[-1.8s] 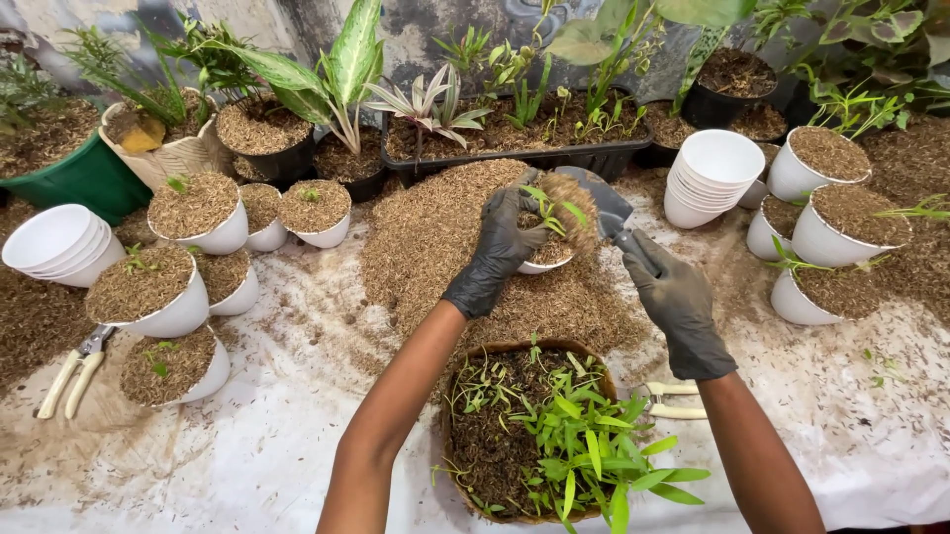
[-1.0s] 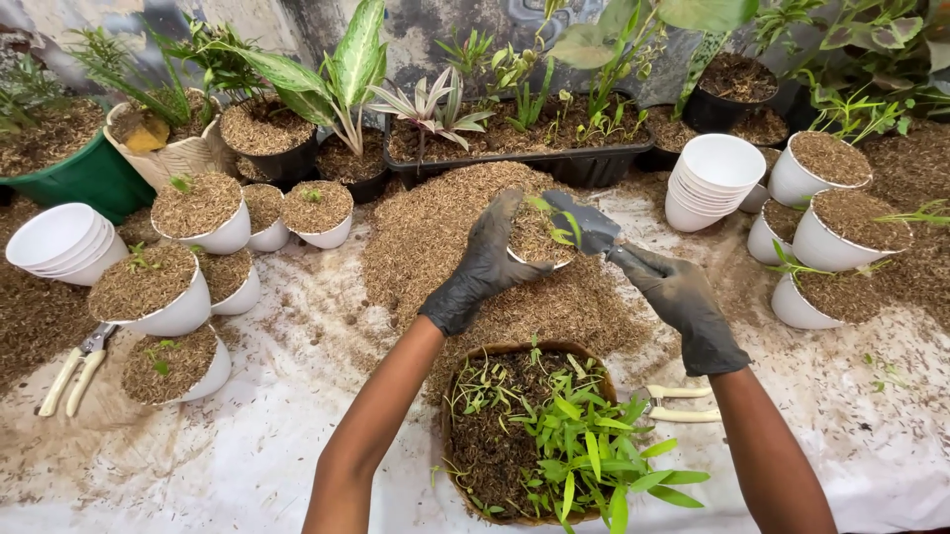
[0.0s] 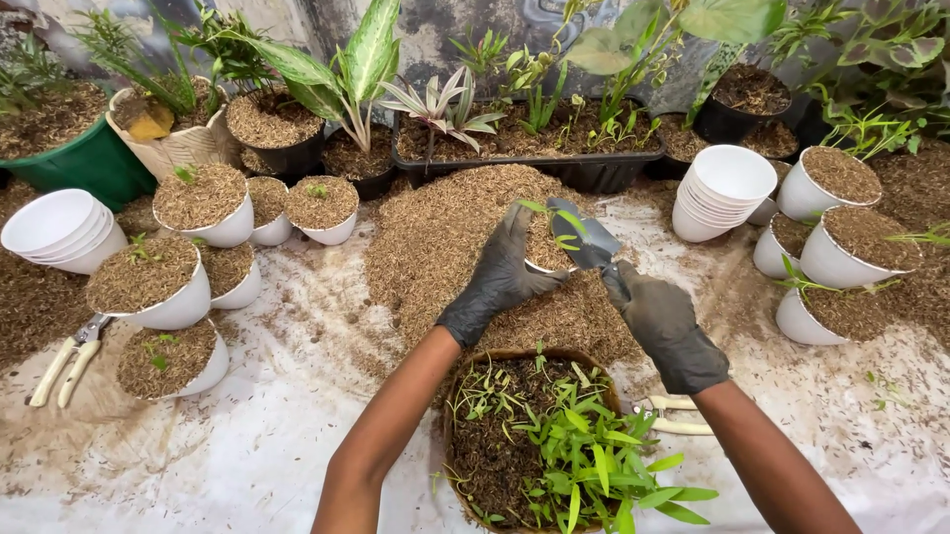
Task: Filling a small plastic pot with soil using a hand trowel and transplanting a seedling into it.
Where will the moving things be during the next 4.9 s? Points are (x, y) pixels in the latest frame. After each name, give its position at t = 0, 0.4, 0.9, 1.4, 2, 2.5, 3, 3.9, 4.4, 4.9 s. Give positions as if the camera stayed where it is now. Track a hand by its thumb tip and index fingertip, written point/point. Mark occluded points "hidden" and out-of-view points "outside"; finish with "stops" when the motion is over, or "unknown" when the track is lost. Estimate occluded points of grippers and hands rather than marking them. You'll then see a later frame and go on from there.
metal hand trowel: (601, 260) (612, 266) (608, 274) (615, 289) (604, 307) (597, 308) (628, 282) (603, 232) (607, 235) (618, 250)
left hand: (575, 275)/(536, 197) (576, 284)/(534, 205) (577, 284)/(528, 204) (566, 291)/(529, 204) (558, 286)/(527, 204) (556, 285)/(529, 203) (556, 286)/(544, 208) (567, 279)/(532, 204) (562, 287)/(529, 208) (564, 281)/(533, 221)
right hand: (608, 293)/(619, 274) (615, 300)/(619, 273) (612, 307)/(616, 285) (614, 324)/(622, 301) (615, 353)/(613, 326) (613, 348)/(614, 333) (637, 308)/(642, 289) (613, 250)/(612, 233) (616, 260)/(617, 240) (615, 274)/(619, 257)

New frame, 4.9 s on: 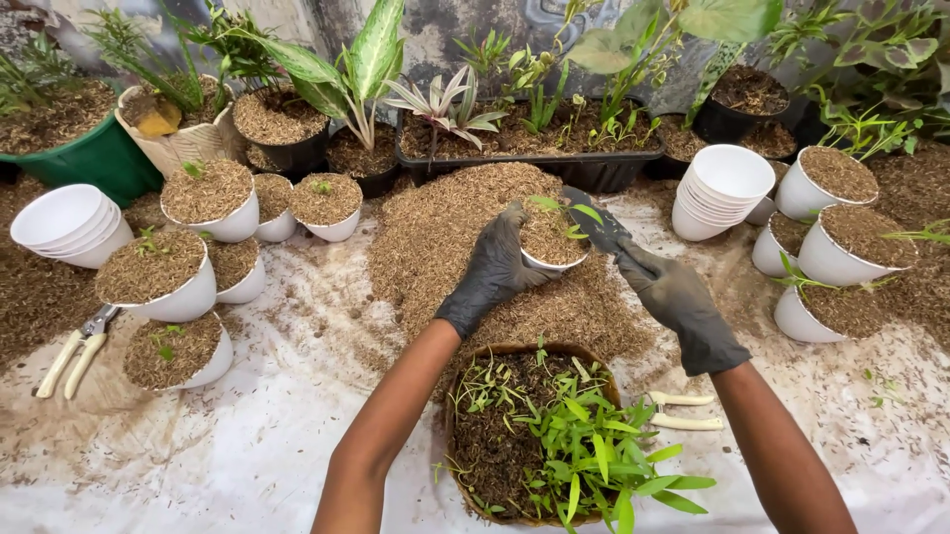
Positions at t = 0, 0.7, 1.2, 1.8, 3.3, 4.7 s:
metal hand trowel: (616, 243) (620, 253) (652, 267) (626, 288) (624, 237) (605, 245)
left hand: (563, 275)/(533, 215) (538, 259)/(525, 249) (540, 266)/(534, 242) (540, 268)/(528, 256) (542, 273)/(526, 259) (526, 259)/(526, 241)
right hand: (614, 266)/(617, 250) (623, 280)/(626, 257) (649, 292)/(659, 274) (621, 301)/(630, 284) (627, 256)/(641, 241) (602, 270)/(613, 247)

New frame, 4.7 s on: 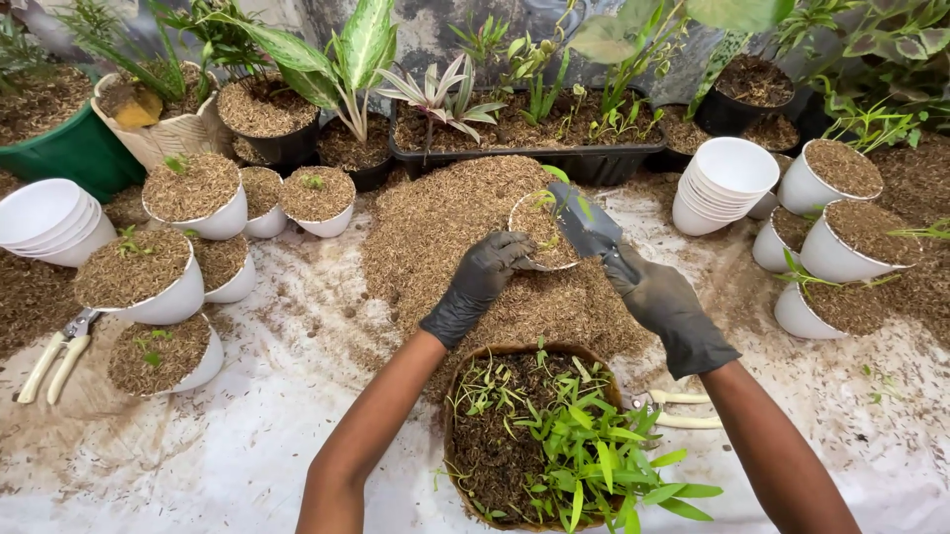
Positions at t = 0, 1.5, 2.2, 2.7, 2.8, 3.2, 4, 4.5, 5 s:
metal hand trowel: (606, 245) (623, 252) (613, 295) (607, 295) (606, 296) (595, 297) (628, 287) (626, 253) (618, 247)
left hand: (524, 259)/(524, 241) (559, 255)/(551, 193) (556, 282)/(552, 198) (560, 284)/(555, 195) (558, 284)/(556, 194) (555, 272)/(550, 190) (560, 282)/(556, 190) (554, 270)/(547, 191) (554, 275)/(552, 198)
right hand: (602, 271)/(613, 247) (621, 276)/(630, 259) (627, 334)/(633, 307) (619, 331)/(624, 304) (621, 331)/(626, 308) (605, 322)/(610, 303) (637, 316)/(644, 299) (629, 279)/(638, 262) (624, 274)/(629, 255)

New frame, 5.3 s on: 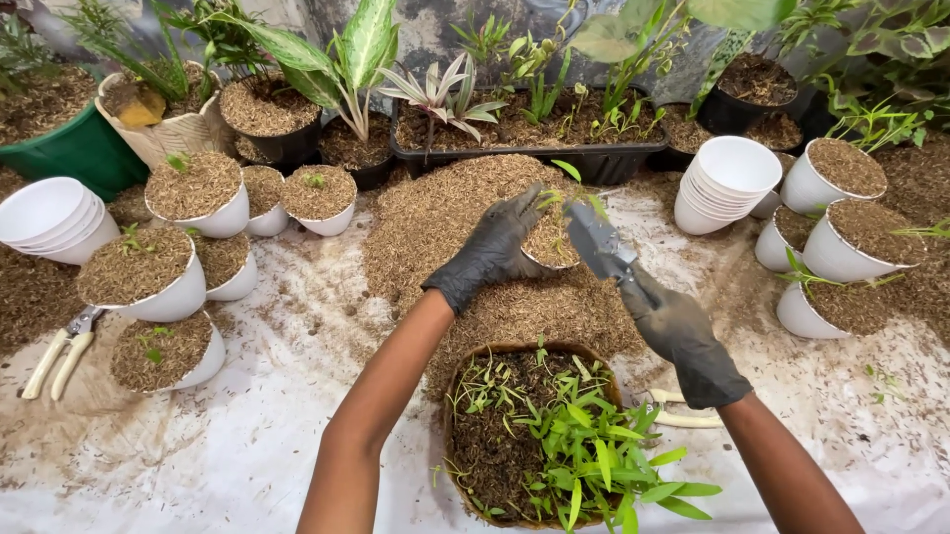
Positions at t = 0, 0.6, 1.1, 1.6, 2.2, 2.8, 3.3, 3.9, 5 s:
metal hand trowel: (617, 263) (623, 277) (609, 296) (600, 302) (626, 297) (628, 256) (617, 253) stops
left hand: (547, 278)/(551, 196) (546, 278)/(548, 231) (544, 277)/(547, 226) (542, 276)/(543, 221) (542, 281)/(545, 217) (548, 278)/(554, 213) (555, 279)/(557, 196) stops
right hand: (622, 295)/(630, 272) (631, 305)/(638, 289) (623, 335)/(629, 309) (617, 340)/(623, 317) (640, 332)/(647, 310) (638, 281)/(646, 269) (618, 284)/(626, 266) (617, 273)/(625, 259) (608, 283)/(621, 266)

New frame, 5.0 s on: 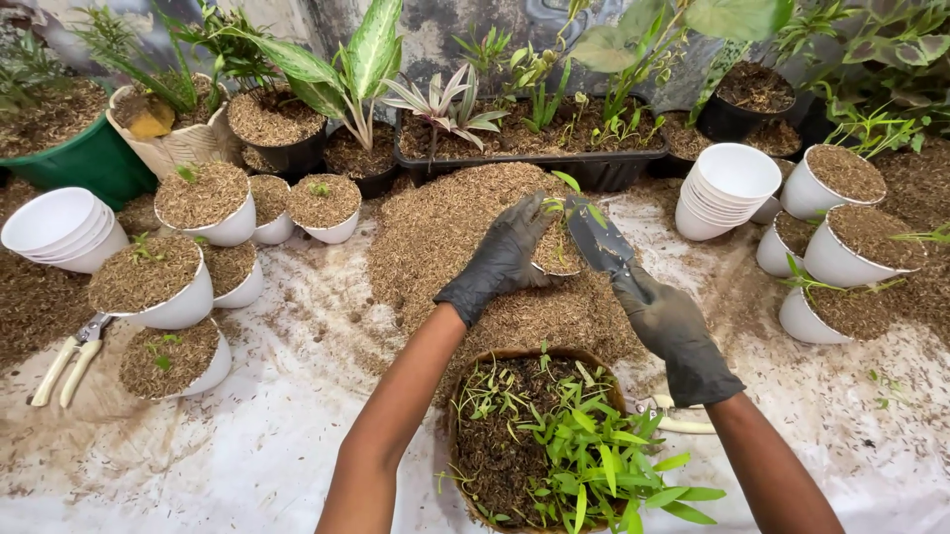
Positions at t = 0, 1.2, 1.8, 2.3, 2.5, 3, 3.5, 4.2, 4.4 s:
metal hand trowel: (615, 258) (611, 270) (603, 304) (603, 303) (602, 304) (604, 305) (632, 313) (638, 318) (639, 319)
left hand: (561, 290)/(557, 205) (554, 288)/(551, 209) (552, 281)/(548, 200) (552, 286)/(541, 206) (554, 284)/(542, 206) (553, 283)/(541, 206) (554, 285)/(539, 204) (528, 244)/(516, 228) (520, 243)/(516, 233)
right hand: (612, 291)/(625, 272) (609, 302)/(621, 280) (621, 341)/(626, 316) (613, 339)/(619, 314) (612, 333)/(617, 310) (617, 342)/(623, 318) (642, 353)/(648, 325) (634, 332)/(648, 325) (627, 334)/(646, 322)

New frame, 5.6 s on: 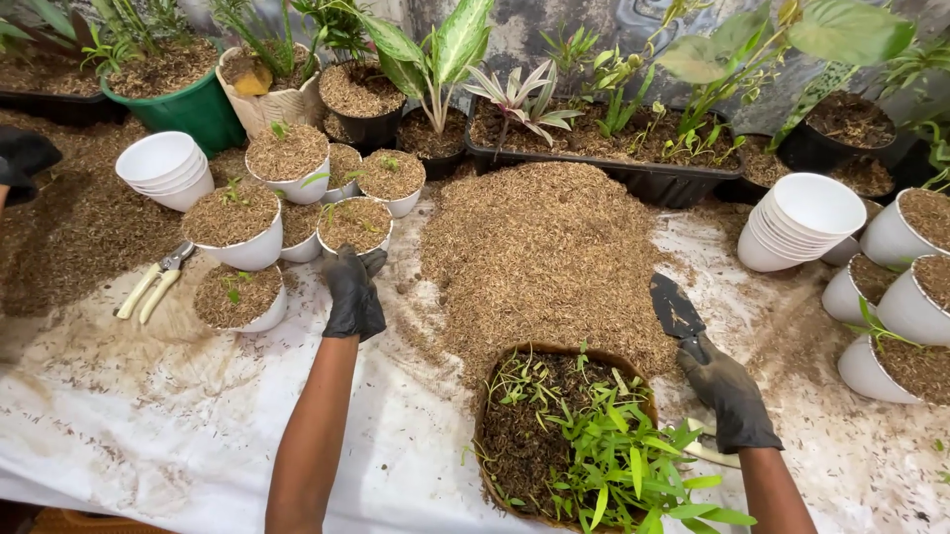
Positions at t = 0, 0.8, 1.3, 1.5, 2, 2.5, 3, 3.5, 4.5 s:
metal hand trowel: (686, 329) (689, 324) (689, 324) (689, 324) (689, 324) hidden hidden hidden (708, 320)
empty white plastic pot: (815, 209) (814, 197) (818, 202) (822, 199) (690, 193) (656, 226) (690, 231) (678, 231) (605, 240)
left hand: (345, 245)/(340, 240) (524, 277)/(526, 267) (586, 287)/(588, 253) (586, 289)/(588, 255) (578, 263)/(576, 229) (619, 279)/(579, 208) (596, 268)/(604, 238) (617, 279)/(618, 244) (583, 269)/(586, 235)
right hand: (677, 347)/(693, 335) (782, 219)/(791, 211) (801, 219)/(802, 219) (794, 216)/(815, 214) (684, 234)/(697, 234) (652, 264)/(669, 261) (682, 267)/(699, 269) (676, 265)/(690, 268) (690, 328)/(714, 332)

